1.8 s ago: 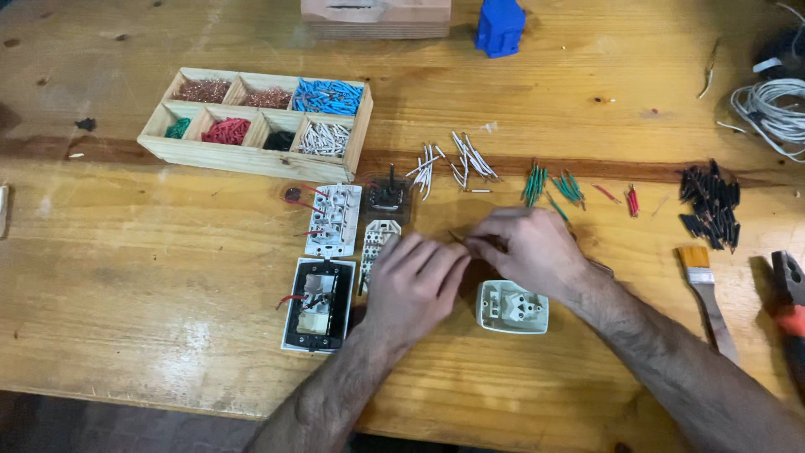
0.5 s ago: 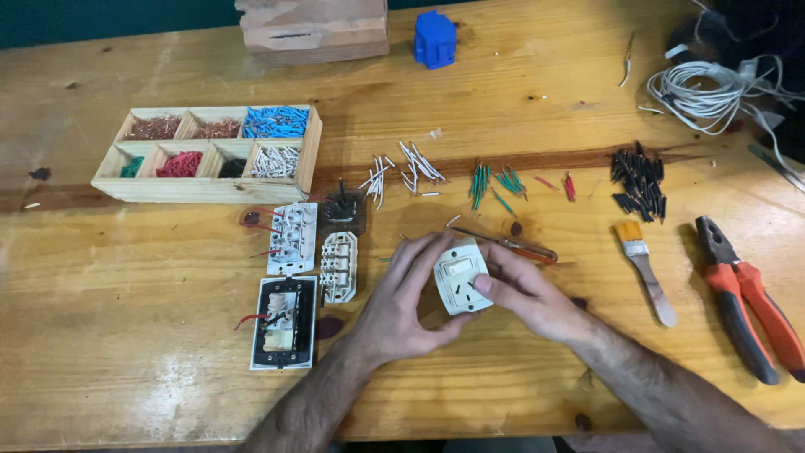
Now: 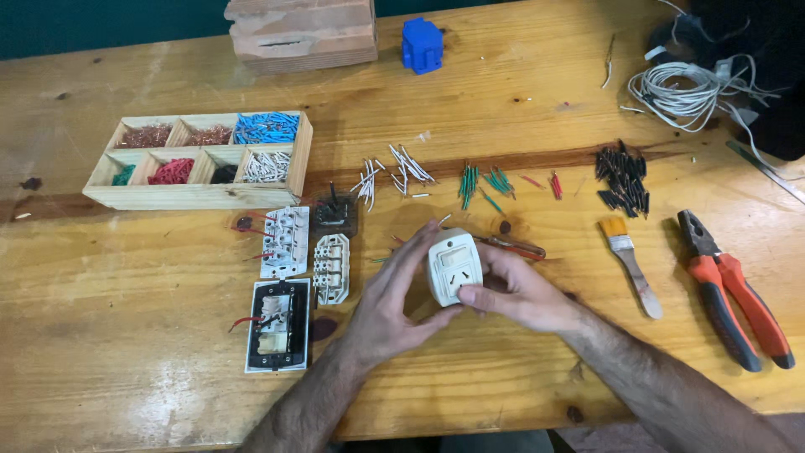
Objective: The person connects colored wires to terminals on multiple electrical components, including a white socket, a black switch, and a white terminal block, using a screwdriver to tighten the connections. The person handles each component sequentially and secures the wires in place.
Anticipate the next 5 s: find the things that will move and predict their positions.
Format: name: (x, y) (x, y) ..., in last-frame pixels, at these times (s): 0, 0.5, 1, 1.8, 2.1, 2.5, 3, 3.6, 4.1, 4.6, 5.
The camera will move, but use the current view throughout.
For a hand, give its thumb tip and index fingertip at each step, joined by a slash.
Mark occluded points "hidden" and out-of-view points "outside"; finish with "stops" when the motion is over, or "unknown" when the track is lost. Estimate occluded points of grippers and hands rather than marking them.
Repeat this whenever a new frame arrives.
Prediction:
white socket with rocker switch: (454, 269) (451, 270) (451, 276) (386, 359) (274, 390) (150, 272) (185, 262) (217, 256) stops
black switch assembly with white faceplate: (279, 325) (279, 325) (279, 325) (279, 325) (279, 325) (279, 325) (279, 325) (279, 325) (322, 320) (420, 302) (467, 255)
left hand: (463, 312)/(435, 234) (460, 305)/(438, 238) (455, 312)/(436, 240) (389, 404)/(355, 327) (294, 428)/(237, 356) (167, 309)/(126, 238) (196, 292)/(180, 234) (246, 352)/(217, 305) (322, 317)/(299, 302) (393, 285)/(392, 262) (448, 250)/(451, 252)
right hand: (461, 294)/(447, 278) (457, 287)/(444, 266) (462, 313)/(457, 229) (408, 389)/(392, 312) (291, 422)/(271, 336) (173, 304)/(162, 236) (198, 292)/(200, 230) (227, 305)/(227, 287) (400, 334)/(405, 326) (460, 341)/(460, 259) (458, 313)/(491, 207)

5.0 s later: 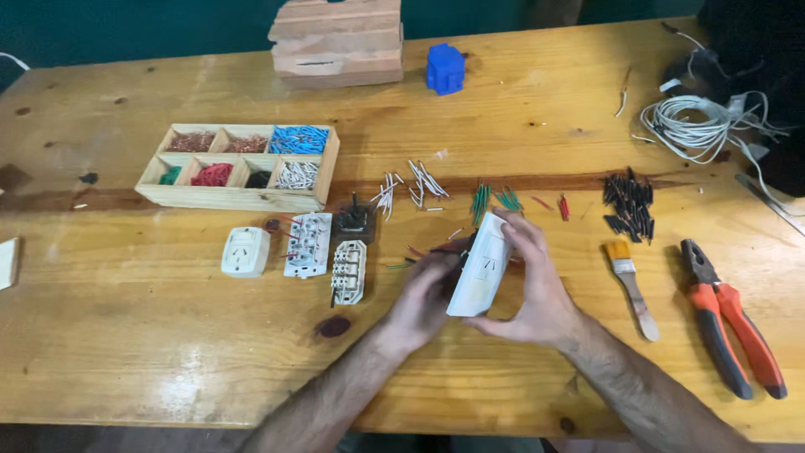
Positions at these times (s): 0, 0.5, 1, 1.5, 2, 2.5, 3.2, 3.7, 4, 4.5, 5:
black switch assembly with white faceplate: (478, 266) (513, 275) (470, 280) (463, 282) (454, 310) stops
orange-handled screwdriver: hidden hidden hidden (529, 262) (531, 283) (520, 293) (518, 294) (518, 297) (514, 298) stops
long red wire piece: hidden (456, 260) (440, 280) (450, 297) hidden hidden hidden hidden hidden hidden hidden
left hand: (460, 260)/(463, 262) (460, 298)/(458, 237) (468, 292)/(462, 264) (458, 295)/(456, 276) (453, 318)/(454, 297) (461, 323)/(461, 300) (461, 324)/(465, 301) (464, 324)/(466, 303) stops
right hand: (465, 320)/(504, 223) (497, 344)/(536, 201) (485, 354)/(507, 204) (512, 268)/(515, 249) (544, 283)/(532, 284) (531, 295)/(526, 294) (521, 295)/(527, 297) (515, 321)/(525, 300) (513, 315)/(523, 302) stops

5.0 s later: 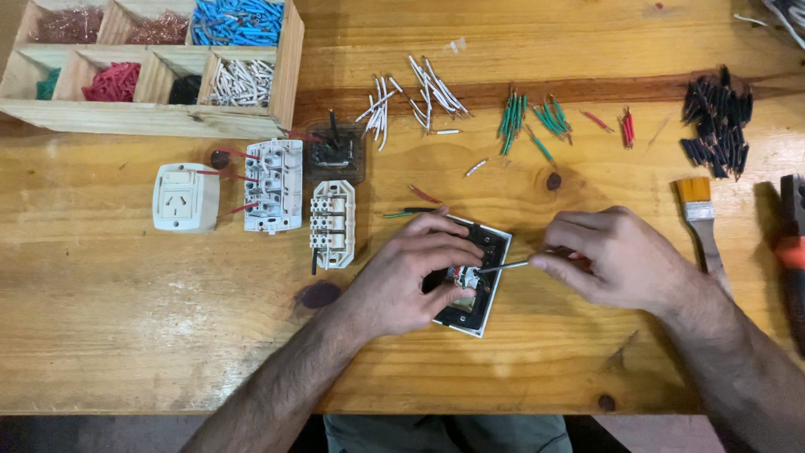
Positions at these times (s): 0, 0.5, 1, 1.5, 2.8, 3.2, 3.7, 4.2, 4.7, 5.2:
orange-handled screwdriver: (543, 260) (545, 260) (552, 247) (559, 229) (545, 256) (547, 263) (540, 262) stops
long red wire piece: hidden hidden hidden (463, 288) (485, 270) stops
left hand: (480, 295)/(482, 268) (481, 296)/(482, 267) (485, 292)/(481, 261) (485, 309)/(470, 237) (475, 292)/(460, 259) stops
right hand: (533, 274)/(548, 259) (535, 272)/(549, 256) (536, 260)/(556, 242) (542, 236)/(560, 223) (542, 267)/(550, 255) (535, 262)/(568, 270) (526, 283)/(545, 261) (524, 275)/(555, 266) (520, 279)/(541, 257) (526, 271)/(541, 260)

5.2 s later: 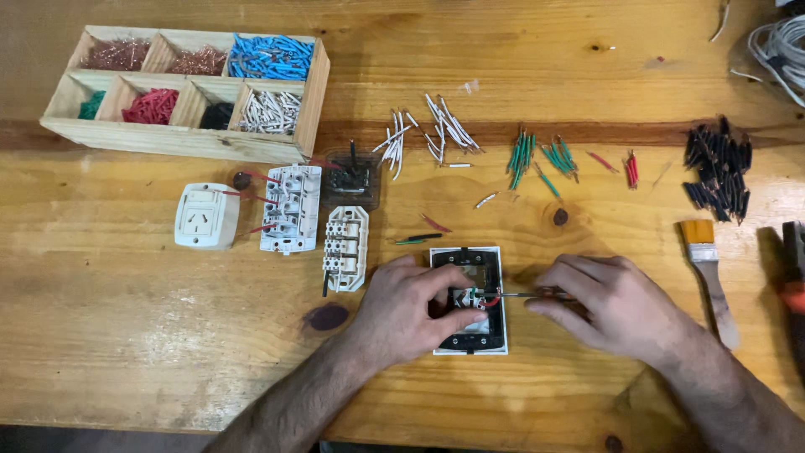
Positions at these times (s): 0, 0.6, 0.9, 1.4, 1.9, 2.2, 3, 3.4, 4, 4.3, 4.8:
left hand: (483, 320)/(466, 291) (481, 321)/(466, 290) (486, 315)/(464, 290) (481, 303)/(451, 285) (483, 302)/(451, 287) (484, 302)/(454, 288) stops
right hand: (531, 302)/(547, 292) (528, 303)/(538, 292) (533, 304)/(543, 280) (542, 304)/(543, 294) (538, 313)/(555, 301) (534, 317)/(557, 300) (530, 317)/(554, 293) (538, 306)/(554, 298) (541, 303)/(559, 301) (531, 320)/(555, 302) (533, 309)/(559, 297)

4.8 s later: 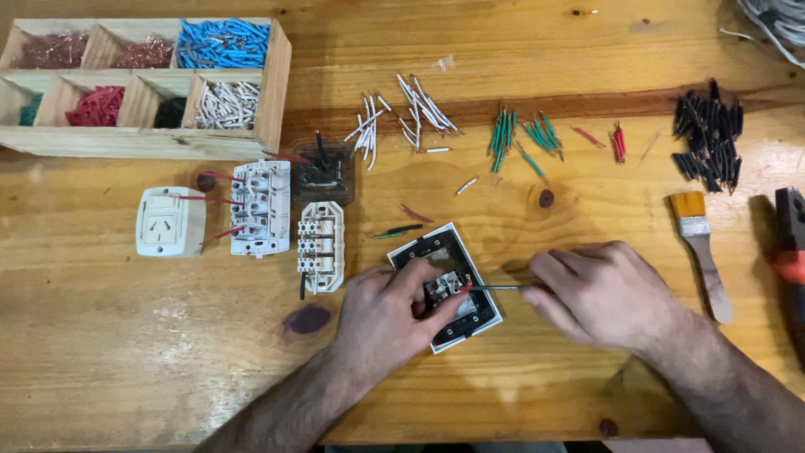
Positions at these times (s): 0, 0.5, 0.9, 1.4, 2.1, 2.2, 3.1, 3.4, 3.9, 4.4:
black switch assembly with white faceplate: (445, 287) (444, 288) (445, 289) (460, 285) (464, 286) (464, 286) (460, 288) stops
orange-handled screwdriver: (535, 288) (529, 287) (531, 290) (534, 240) (516, 255) stops
long red wire piece: (467, 286) (467, 286) (468, 283) (485, 278) (500, 270) (501, 270) (545, 258) (539, 254) (522, 311) (519, 301)
left hand: (467, 296)/(439, 283) (465, 294)/(437, 281) (465, 295)/(438, 279) (482, 302)/(455, 272) (475, 297)/(466, 268) (475, 297)/(466, 268) (473, 299)/(462, 270) (473, 309)/(458, 254) (474, 321)/(469, 309) (473, 319)/(472, 304)
right hand: (518, 297)/(545, 283) (512, 297)/(548, 287) (529, 272)/(546, 278) (518, 250)/(533, 230) (487, 281)/(491, 288) (489, 281)/(492, 287) (515, 268)/(506, 264) (518, 273)/(510, 263) (505, 331)/(506, 314) (519, 316)/(518, 300)

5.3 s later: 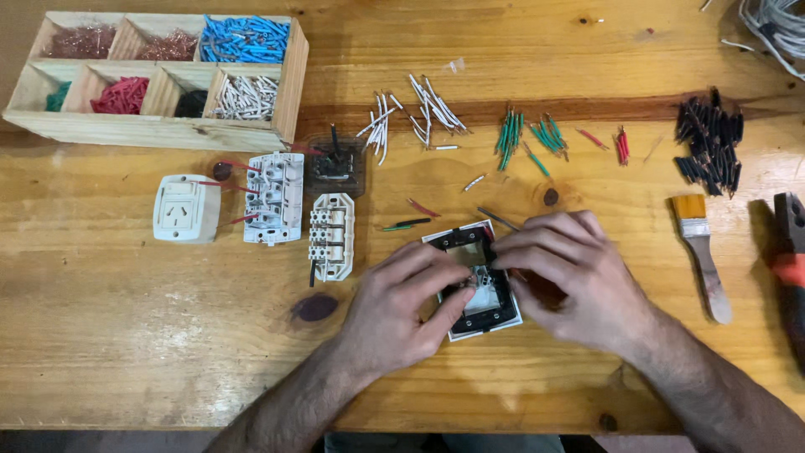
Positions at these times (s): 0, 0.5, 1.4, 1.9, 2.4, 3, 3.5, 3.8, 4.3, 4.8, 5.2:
orange-handled screwdriver: (518, 229) (518, 229) (518, 229) (518, 229) (518, 229) (518, 229) (561, 233) (563, 264) (542, 271) (526, 268) (530, 269)
left hand: (472, 288)/(468, 276) (471, 286)/(468, 279) (465, 270)/(463, 257) (464, 272)/(468, 256) (463, 270)/(467, 257) (466, 268)/(466, 255) (447, 265)/(458, 255) (440, 284)/(448, 262) (475, 295)/(469, 270) stops
right hand: (507, 276)/(497, 264) (482, 298)/(488, 265) (477, 275)/(470, 273) (476, 275)/(476, 275) (479, 285)/(477, 280) (504, 268)/(500, 265) (569, 248)/(569, 230) (578, 269)/(567, 258) (549, 280)/(549, 270) (540, 282)/(548, 263) (536, 281)/(552, 263)

